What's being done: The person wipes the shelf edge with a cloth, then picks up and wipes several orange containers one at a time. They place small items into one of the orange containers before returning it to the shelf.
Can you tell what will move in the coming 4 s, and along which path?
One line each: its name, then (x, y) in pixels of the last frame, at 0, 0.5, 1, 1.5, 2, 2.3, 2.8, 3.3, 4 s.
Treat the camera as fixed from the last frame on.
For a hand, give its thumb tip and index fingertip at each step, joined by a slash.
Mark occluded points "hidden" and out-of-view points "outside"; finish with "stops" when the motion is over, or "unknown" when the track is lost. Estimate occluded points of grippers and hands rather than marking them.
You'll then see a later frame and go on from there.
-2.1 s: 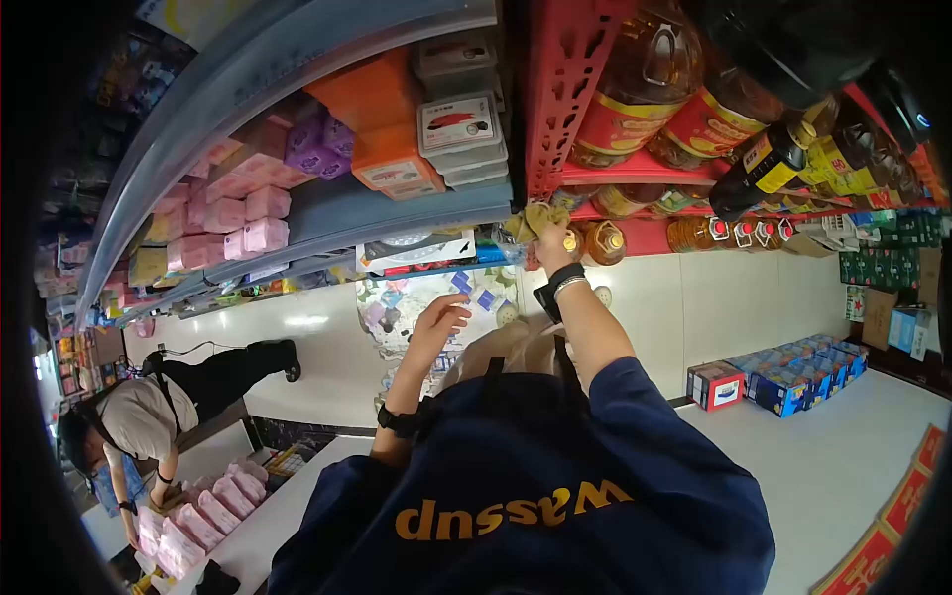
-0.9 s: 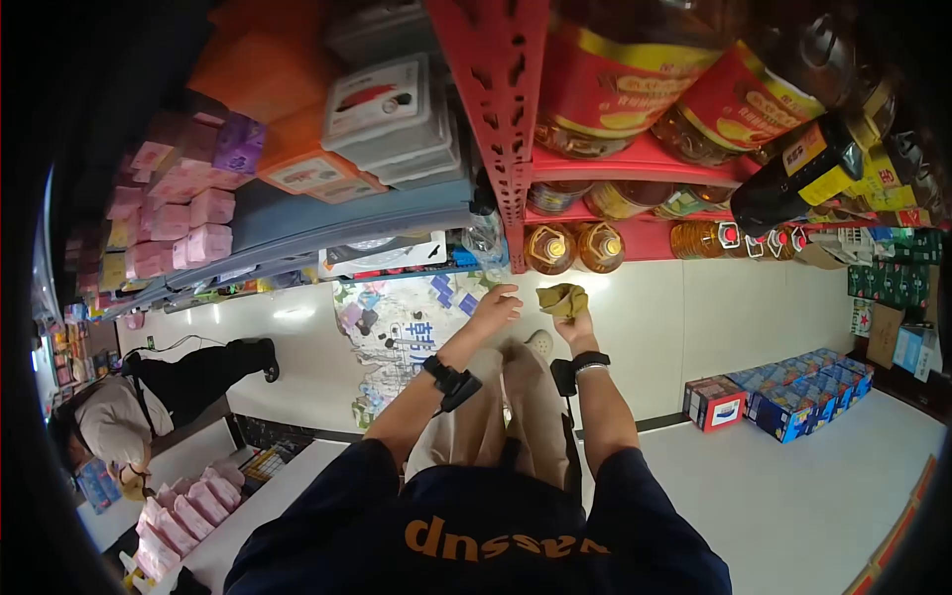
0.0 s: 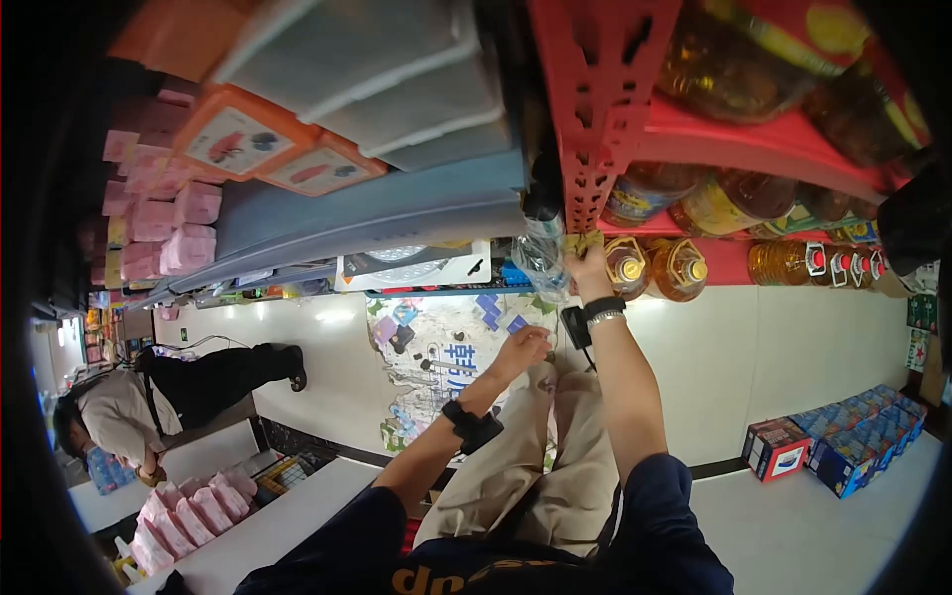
olive-yellow cleaning cloth: (583, 242) (598, 205) (849, 122) hidden hidden hidden hidden hidden (619, 105)
left hand: (538, 334)/(547, 331) (526, 393)/(543, 356) (418, 503)/(460, 460) unknown
right hand: (580, 236)/(576, 225) (611, 196)/(594, 175) (903, 186)/(851, 46) unknown

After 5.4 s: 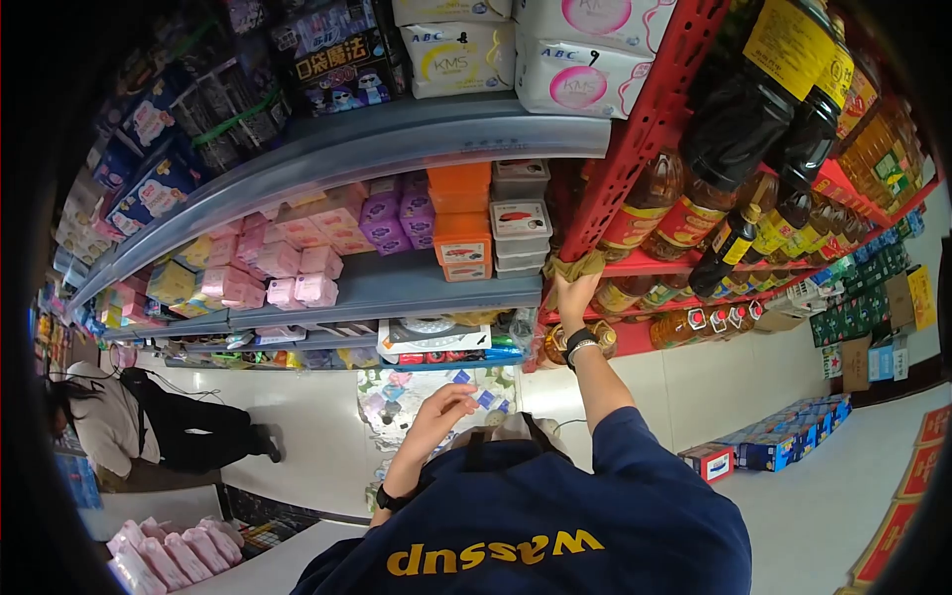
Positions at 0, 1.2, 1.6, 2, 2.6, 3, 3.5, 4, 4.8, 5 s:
olive-yellow cleaning cloth: (577, 268) (579, 265) (615, 263) (615, 183) (637, 187) (588, 152) (594, 185) (405, 141) (570, 162) (593, 158)
left hand: (469, 405)/(475, 390) (449, 410)/(457, 396) (448, 408)/(456, 394) (460, 408)/(468, 393) (456, 402)/(464, 387) (458, 399)/(466, 382) (347, 212)/(329, 178) (353, 184)/(335, 145) (361, 180)/(344, 148) (362, 181)/(345, 148)
right hand: (557, 266)/(593, 253) (558, 260)/(595, 249) (603, 253)/(624, 241) (581, 194)/(593, 181) (607, 207)/(633, 184) (543, 168)/(552, 143) (567, 197)/(584, 174) (366, 173)/(363, 140) (562, 147)/(587, 120) (596, 144)/(619, 125)

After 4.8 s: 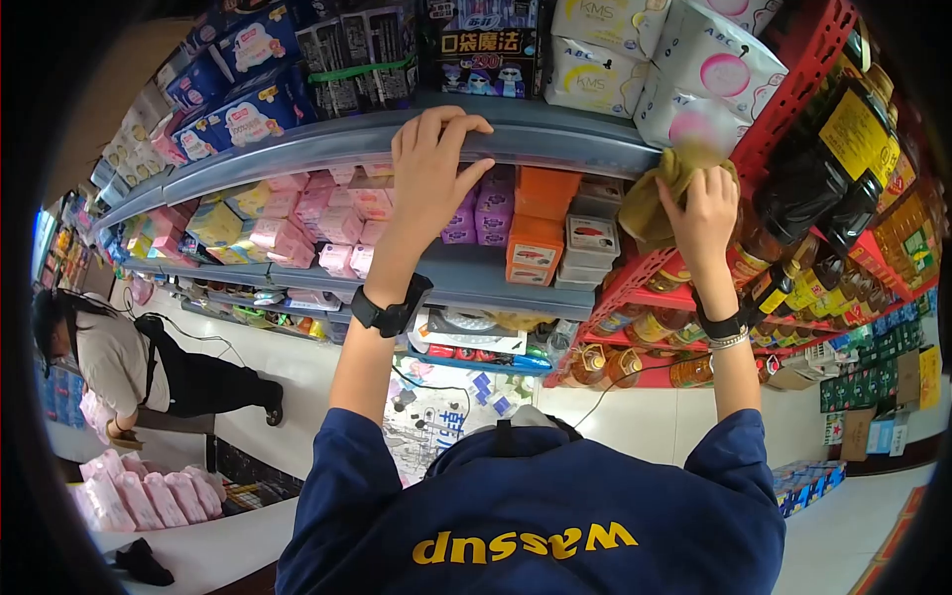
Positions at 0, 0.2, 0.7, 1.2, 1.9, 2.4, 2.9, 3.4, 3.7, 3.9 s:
olive-yellow cleaning cloth: (669, 193) (687, 195) (527, 155) (623, 171) (575, 183) (698, 226) (642, 186) (609, 188) (602, 183) (537, 180)
left hand: (489, 162)/(482, 128) (490, 164)/(483, 128) (471, 161)/(473, 123) (487, 164)/(483, 128) (488, 165)/(484, 128) (490, 165)/(484, 127) (490, 165)/(484, 129) (489, 167)/(483, 128) (481, 169)/(488, 127) (463, 164)/(484, 126)
right hand: (664, 179)/(690, 162) (691, 183)/(712, 172) (487, 165)/(505, 130) (605, 179)/(624, 155) (534, 194)/(531, 171) (676, 224)/(684, 201) (617, 197)/(621, 180) (584, 218)/(573, 195) (571, 210)/(567, 186) (515, 204)/(510, 179)

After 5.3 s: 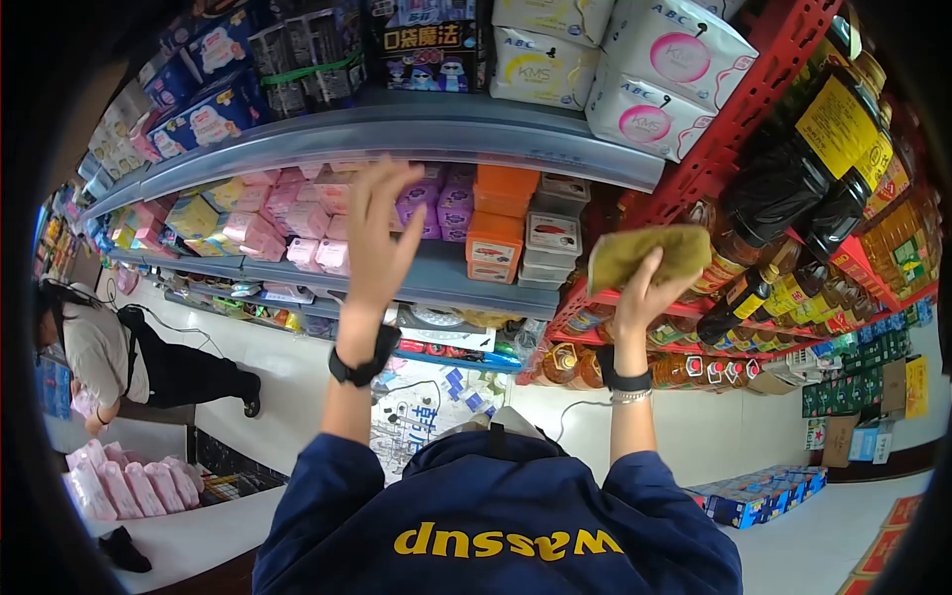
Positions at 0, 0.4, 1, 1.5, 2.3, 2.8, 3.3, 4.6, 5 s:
olive-yellow cleaning cloth: (649, 256) (662, 222) (601, 306) (556, 319) (544, 299) (474, 301) (494, 301) (514, 335) (434, 325)
left hand: (423, 209)/(421, 176) (488, 408)/(492, 392) (507, 392)/(502, 376) (475, 311)/(460, 280) (442, 308)/(443, 282) (406, 330)/(412, 321) (397, 319)/(395, 302) (387, 302)/(388, 312) (421, 330)/(423, 334)
right hand: (654, 250)/(691, 244) (661, 214)/(682, 205) (596, 303)/(609, 295) (553, 304)/(561, 301) (540, 313)/(545, 301) (476, 308)/(472, 296) (497, 312)/(492, 298) (524, 327)/(533, 316) (451, 319)/(451, 304)

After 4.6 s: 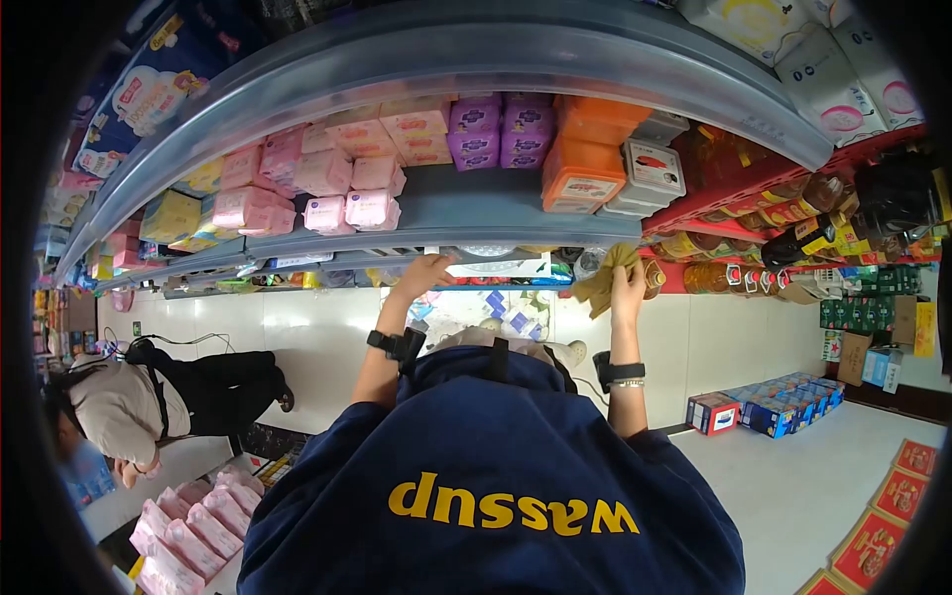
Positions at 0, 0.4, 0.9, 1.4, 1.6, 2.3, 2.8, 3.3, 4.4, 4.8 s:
olive-yellow cleaning cloth: (607, 277) (527, 282) (461, 183) (489, 203) (495, 194) (479, 209) (488, 210) (497, 208) (563, 226) (558, 228)
left hand: (453, 256)/(448, 263) (513, 290)/(507, 289) (436, 191)/(434, 162) (454, 221)/(469, 206) (465, 206)/(477, 190) (447, 215)/(456, 215) (458, 224)/(469, 221) (494, 228)/(505, 218) (549, 236)/(557, 225) (544, 239)/(556, 220)
right hand: (620, 268)/(625, 253) (553, 274)/(545, 254) (502, 195)/(489, 176) (489, 229)/(475, 212) (499, 214)/(486, 196) (471, 232)/(469, 224) (495, 230)/(489, 221) (522, 232)/(516, 216) (591, 246)/(591, 225) (577, 247)/(573, 220)

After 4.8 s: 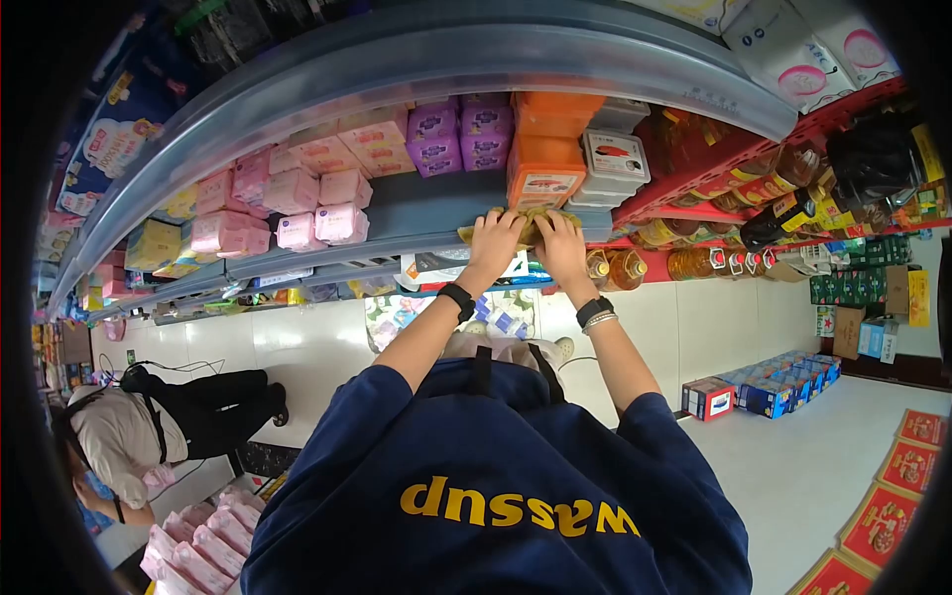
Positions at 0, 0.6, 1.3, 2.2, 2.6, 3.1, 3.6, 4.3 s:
olive-yellow cleaning cloth: (525, 226) (516, 227) (540, 226) (498, 263) (493, 291) (512, 303) (484, 243) (627, 256)
left hand: (511, 238)/(522, 219) (498, 235)/(506, 222) (522, 240)/(533, 222) (471, 270)/(486, 252) (463, 281)/(460, 267) (450, 258)/(459, 238) (454, 248)/(458, 238) (456, 248)/(460, 237)
right hand: (545, 243)/(539, 217) (529, 239)/(524, 218) (560, 239)/(555, 220) (526, 288)/(523, 271) (530, 296)/(527, 285) (527, 291)/(518, 280) (482, 257)/(474, 239) (641, 261)/(648, 251)

